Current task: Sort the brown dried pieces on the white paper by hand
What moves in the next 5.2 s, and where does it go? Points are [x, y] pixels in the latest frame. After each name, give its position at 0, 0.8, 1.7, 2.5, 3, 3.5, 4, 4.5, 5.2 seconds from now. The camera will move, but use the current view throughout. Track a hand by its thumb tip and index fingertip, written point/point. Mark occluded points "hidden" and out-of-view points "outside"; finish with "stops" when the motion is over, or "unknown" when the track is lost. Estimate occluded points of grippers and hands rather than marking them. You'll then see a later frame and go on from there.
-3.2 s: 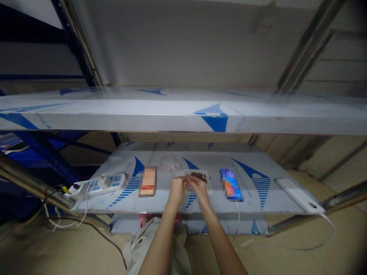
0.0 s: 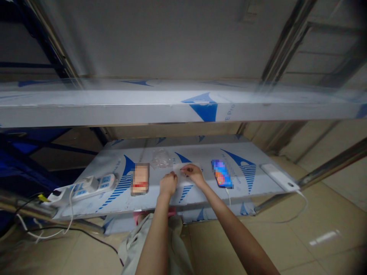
left hand: [175, 175]/[174, 177] [175, 175]/[175, 177] [180, 176]/[180, 178] [182, 176]/[182, 179] [183, 177]/[184, 179] [179, 175]/[182, 178] [180, 174]/[181, 175] [178, 174]/[182, 174] [183, 177]/[183, 176]
right hand: [182, 170]/[181, 170] [187, 170]/[187, 170] [198, 181]/[197, 181] [197, 177]/[196, 176] [190, 173]/[190, 172] [187, 177]/[184, 173] [189, 173]/[186, 171] [188, 174]/[187, 173] [186, 177]/[186, 177]

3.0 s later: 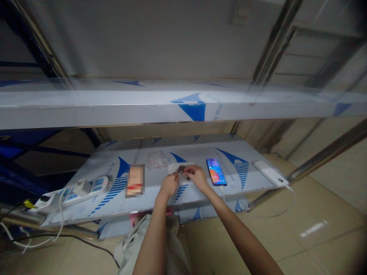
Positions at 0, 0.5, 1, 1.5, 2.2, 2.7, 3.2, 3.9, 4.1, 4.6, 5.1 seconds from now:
small clear plastic bag: [179, 178] [177, 181] [179, 178] [180, 178] [180, 180] [163, 174] [150, 187] stops
small clear plastic bag: hidden hidden hidden hidden hidden hidden hidden [171, 174] [177, 176] [181, 179] [181, 179]
left hand: [178, 177]/[179, 179] [174, 176]/[177, 178] [175, 174]/[176, 175] [173, 174]/[177, 174] [178, 178]/[178, 177] [167, 168]/[162, 164] [161, 170]/[161, 168] [170, 170]/[172, 170] [175, 172]/[179, 173] [182, 177]/[182, 183] [182, 178]/[182, 180]
right hand: [185, 173]/[185, 172] [182, 177]/[179, 173] [184, 173]/[181, 171] [183, 174]/[182, 173] [181, 177]/[181, 177] [167, 167]/[162, 168] unknown

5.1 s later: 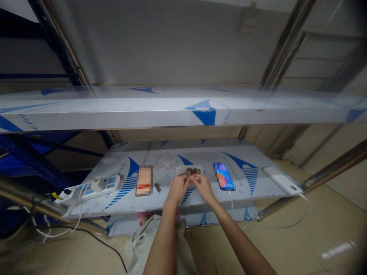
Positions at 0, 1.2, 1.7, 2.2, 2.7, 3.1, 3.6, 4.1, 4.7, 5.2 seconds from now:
right hand: [191, 177]/[190, 179] [197, 179]/[198, 177] [191, 178]/[189, 177] [195, 182]/[195, 181] [195, 180]/[196, 179] [195, 174]/[195, 175] [194, 176]/[195, 177] [201, 179]/[202, 179] [190, 178]/[190, 178] [199, 180]/[199, 178]

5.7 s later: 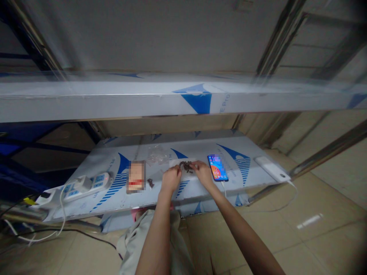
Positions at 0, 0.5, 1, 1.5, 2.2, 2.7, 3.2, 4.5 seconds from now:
small clear plastic bag: [182, 173] [183, 174] [181, 173] [182, 173] [181, 173] [184, 172] [184, 174] [149, 181]
left hand: [180, 171]/[179, 172] [181, 171]/[180, 172] [180, 170]/[179, 171] [180, 169]/[180, 169] [177, 169]/[178, 170] [181, 168]/[182, 169] [180, 173]/[181, 172] [149, 174]/[149, 172]
right hand: [191, 166]/[191, 165] [185, 171]/[187, 171] [192, 172]/[192, 170] [186, 168]/[185, 167] [186, 170]/[184, 169] [190, 168]/[189, 167] [189, 171]/[188, 171] [162, 165]/[162, 166]

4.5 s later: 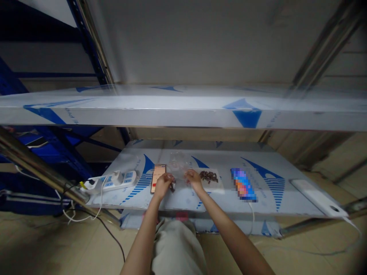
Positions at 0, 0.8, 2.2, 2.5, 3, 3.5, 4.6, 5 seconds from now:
small clear plastic bag: hidden [184, 165] [208, 180] [205, 181] [205, 183] [208, 183] [211, 185] [209, 180]
left hand: [173, 178]/[172, 176] [168, 178]/[166, 171] [208, 174]/[208, 175] [200, 175]/[203, 175] [206, 178]/[205, 179] [206, 182]/[205, 183] [218, 191]/[214, 177] [215, 186]/[209, 172]
right hand: [185, 172]/[184, 173] [185, 168]/[184, 162] [212, 179]/[208, 173] [210, 179]/[212, 168] [207, 181]/[203, 181] [213, 180]/[207, 180] [214, 180]/[210, 182] [218, 174]/[218, 174]

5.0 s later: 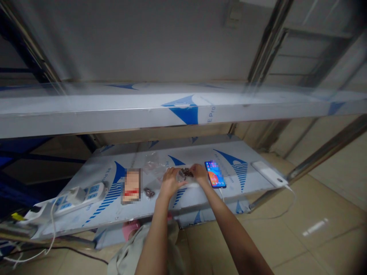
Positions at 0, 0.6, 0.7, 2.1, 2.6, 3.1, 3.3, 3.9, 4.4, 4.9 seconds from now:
right hand: [192, 169]/[193, 169] [189, 165]/[189, 165] [187, 164]/[186, 165] [191, 171]/[189, 172] [189, 172]/[188, 172] [187, 178]/[185, 177] [188, 177]/[186, 178] [193, 172]/[190, 171] [193, 173]/[190, 172] [197, 173]/[193, 171]

